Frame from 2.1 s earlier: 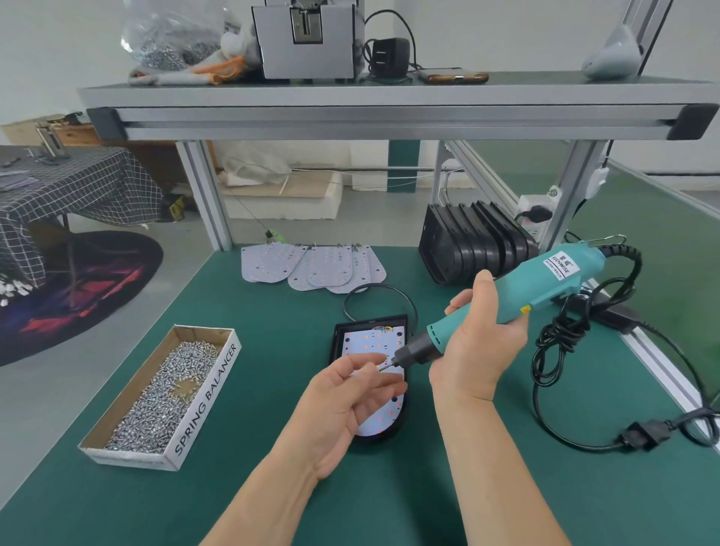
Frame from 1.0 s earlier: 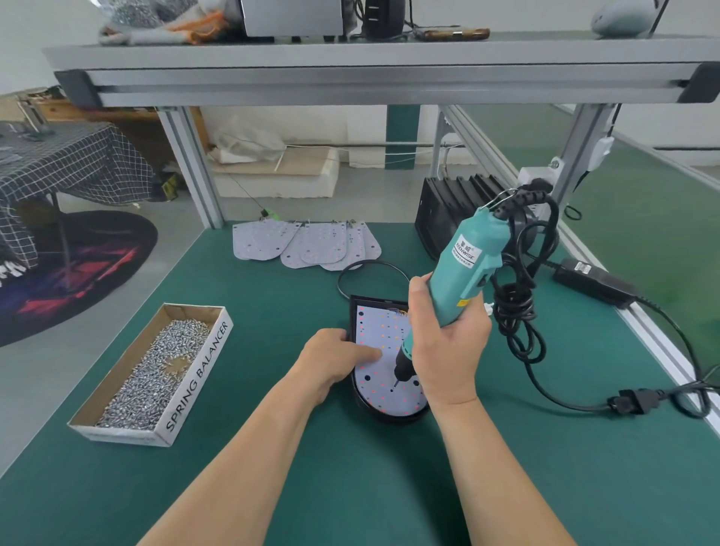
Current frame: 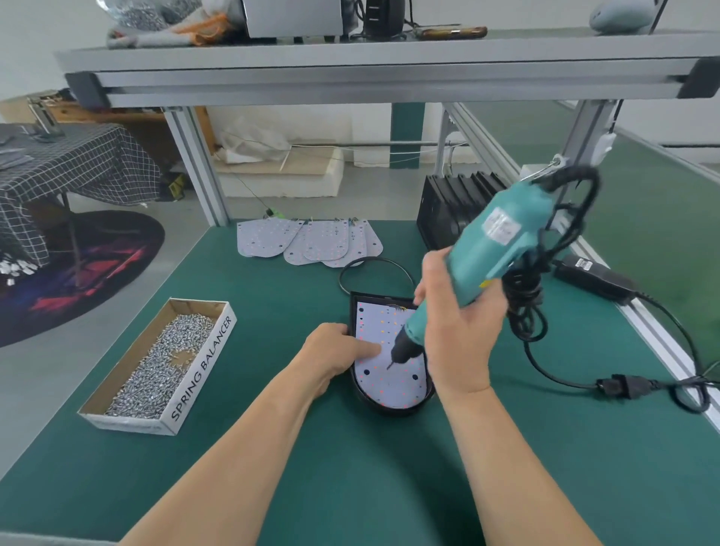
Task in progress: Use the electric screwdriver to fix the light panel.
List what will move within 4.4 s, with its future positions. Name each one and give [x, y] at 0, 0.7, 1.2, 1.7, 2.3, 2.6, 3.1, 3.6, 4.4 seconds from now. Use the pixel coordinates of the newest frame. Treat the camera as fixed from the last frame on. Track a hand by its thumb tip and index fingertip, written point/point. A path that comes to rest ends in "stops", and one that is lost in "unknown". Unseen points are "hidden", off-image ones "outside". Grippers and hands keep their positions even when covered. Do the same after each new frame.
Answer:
teal electric screwdriver: [472, 265] [514, 273] [510, 252] [499, 256] [514, 247] [501, 234] [445, 224] [435, 229] [547, 248]
assembled taillight with LED panel: [389, 352] [395, 365] [395, 365] [395, 365] [395, 365] [395, 366] [407, 367] stops
left hand: [378, 353]/[367, 349] [347, 345]/[355, 338] [368, 324]/[367, 338] [369, 334]/[373, 342] [333, 309]/[357, 338] [378, 344]/[335, 349] [394, 349]/[395, 348] [394, 348]/[398, 346] [392, 350]/[392, 351]
right hand: [431, 252]/[433, 266] [493, 249]/[492, 265] [482, 230]/[480, 250] [469, 237]/[468, 253] [488, 229]/[485, 247] [475, 218]/[479, 231] [420, 217]/[428, 230] [410, 224]/[418, 236] [521, 228]/[544, 233]

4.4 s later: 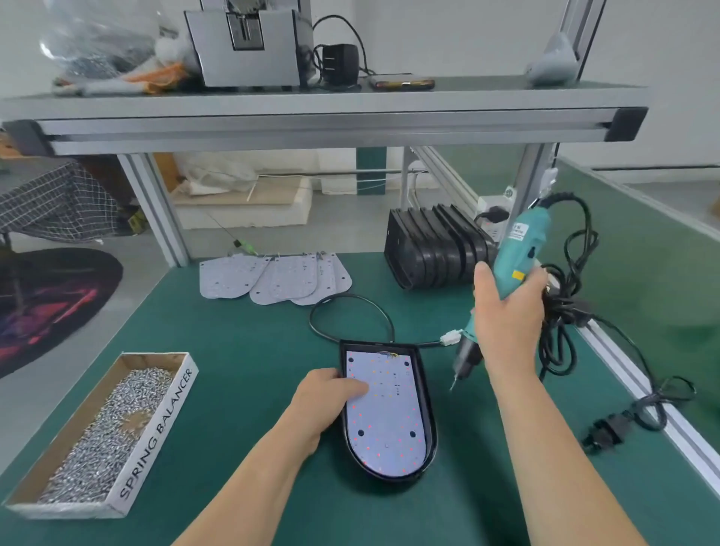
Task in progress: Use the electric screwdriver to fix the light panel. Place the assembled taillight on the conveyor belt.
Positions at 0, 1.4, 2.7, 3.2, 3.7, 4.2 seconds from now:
teal electric screwdriver: [506, 284] [512, 357] stops
assembled taillight with LED panel: [386, 409] [375, 380] hidden hidden outside hidden
left hand: [365, 392]/[366, 391] [341, 359]/[324, 396] unknown
right hand: [481, 263]/[503, 267] [389, 380]/[396, 360] unknown

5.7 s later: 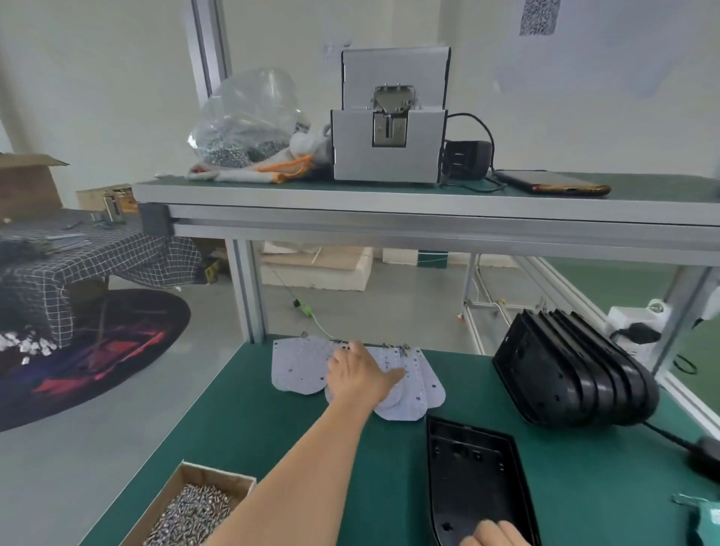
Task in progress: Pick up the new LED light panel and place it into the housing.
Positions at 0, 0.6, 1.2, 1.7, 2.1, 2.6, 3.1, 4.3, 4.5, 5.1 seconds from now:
black taillight housing: hidden hidden [515, 507] outside outside outside outside outside [525, 527] outside
white LED panel with cable: hidden hidden [383, 372] [351, 296] [376, 269] [313, 295] [351, 434] [398, 440] [380, 436] [410, 507]

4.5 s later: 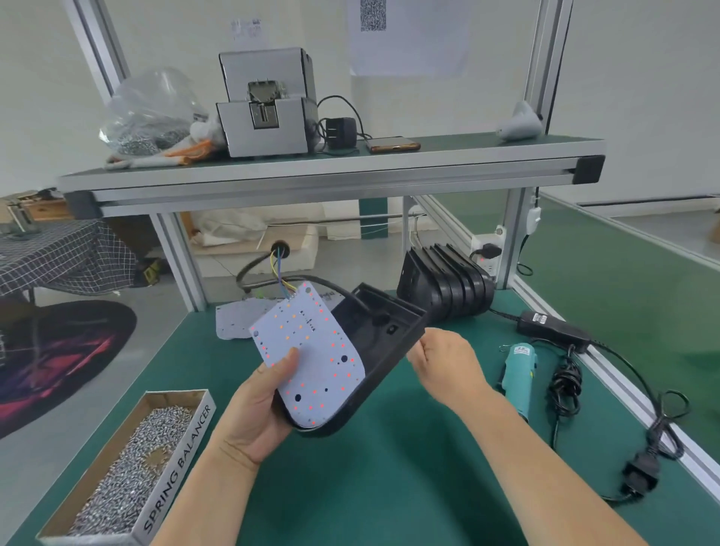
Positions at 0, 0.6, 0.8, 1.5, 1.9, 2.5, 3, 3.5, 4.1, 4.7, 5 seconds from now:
black taillight housing: [366, 351] [390, 424] [410, 441] [388, 396] [394, 405] [387, 407] [388, 390] [376, 386] [384, 418] [401, 439] [400, 439]
white LED panel with cable: [308, 356] [335, 400] [353, 409] [330, 405] [338, 414] [330, 412] [325, 393] [316, 386] [331, 418] [347, 443] [347, 429]
left hand: [293, 350]/[314, 337] [331, 399]/[347, 391] [348, 413]/[364, 397] [324, 392]/[347, 387] [333, 403]/[351, 398] [319, 398]/[338, 397] [311, 378]/[333, 375] [295, 373]/[322, 363] [318, 405]/[339, 412] [343, 428]/[358, 430] [342, 417]/[359, 418]
right hand: [407, 331]/[429, 365] [419, 361]/[414, 370] [387, 288]/[378, 307] [368, 318]/[372, 324] [389, 315]/[398, 296] [383, 307]/[436, 308] [372, 246]/[377, 289] [369, 318]/[376, 309] [369, 358]/[374, 330] [390, 366]/[391, 370] [374, 383]/[360, 371]

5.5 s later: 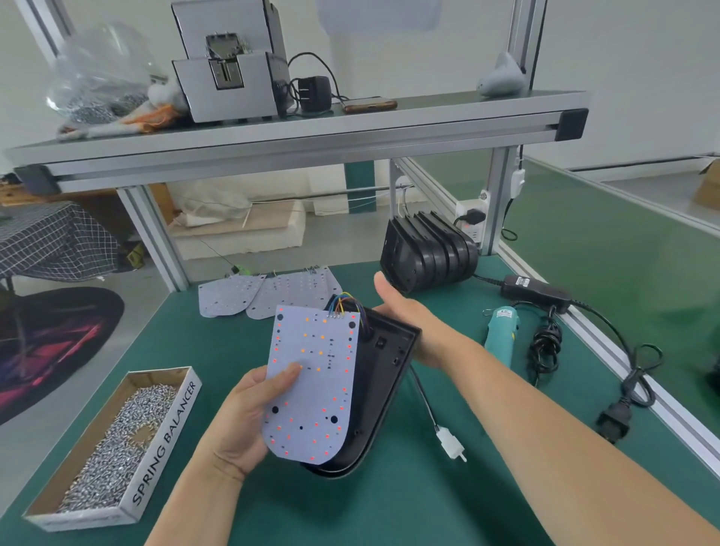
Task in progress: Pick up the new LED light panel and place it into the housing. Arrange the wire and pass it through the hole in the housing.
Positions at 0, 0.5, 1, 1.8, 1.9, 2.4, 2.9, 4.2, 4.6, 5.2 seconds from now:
black taillight housing: [369, 388] [361, 372] [353, 387] [332, 386] [333, 397] [339, 412] [336, 422] [306, 415] [305, 442] [308, 449]
white LED panel with cable: [312, 383] [318, 382] [335, 374] [334, 389] [334, 397] [339, 410] [336, 420] [252, 416] hidden hidden
left hand: [299, 368]/[322, 368] [304, 369]/[323, 369] [315, 352]/[325, 362] [310, 362]/[293, 334] [315, 357]/[291, 322] [327, 360]/[315, 344] [328, 369]/[310, 349] [272, 380]/[262, 378] [248, 379]/[256, 340] [276, 399]/[285, 409]
right hand: [368, 275]/[356, 339] [372, 286]/[380, 318] [338, 331]/[365, 325] [361, 351]/[363, 301] [360, 357]/[356, 326] [375, 327]/[347, 316] [372, 320]/[329, 345] [334, 388]/[325, 378] [296, 393]/[295, 392] [278, 378]/[292, 388]

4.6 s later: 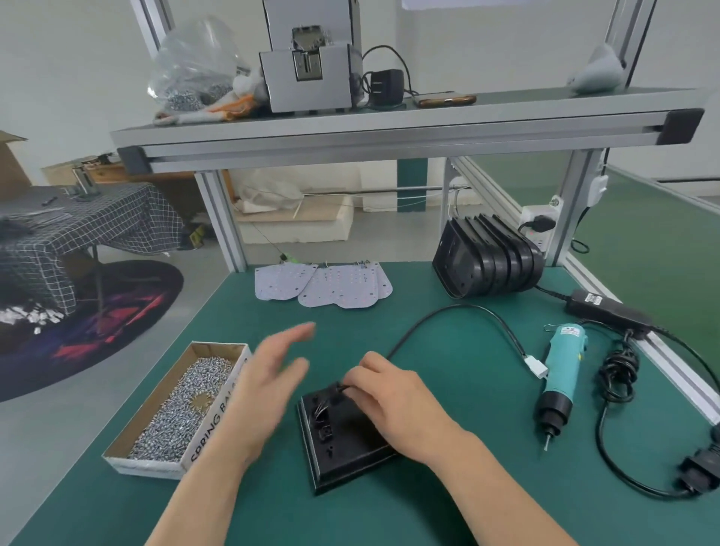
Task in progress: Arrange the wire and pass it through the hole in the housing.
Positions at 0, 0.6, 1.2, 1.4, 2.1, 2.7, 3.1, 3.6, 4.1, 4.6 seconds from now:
black taillight housing: [351, 433] [354, 441] [357, 407] [353, 394] [355, 395] [352, 407] [411, 325] [441, 378] [419, 379] [416, 397]
white LED panel with cable: hidden hidden hidden hidden [327, 464] [307, 461] [380, 402] [384, 380] [374, 384] [382, 396]
left hand: [301, 364]/[312, 327] [326, 387]/[334, 398] [342, 380]/[339, 359] [358, 365]/[355, 338] [362, 355]/[375, 300] [375, 334]/[363, 295] [358, 357]/[334, 343] [372, 348]/[368, 358] [353, 336]/[363, 343] [354, 334]/[357, 360]
right hand: [346, 384]/[344, 383] [331, 367]/[343, 378] [369, 340]/[361, 337] [353, 354]/[353, 345] [390, 349]/[389, 374] [388, 337]/[368, 334] [412, 328]/[406, 320] [432, 342]/[415, 345] [441, 325]/[431, 322] [405, 340]/[425, 331]

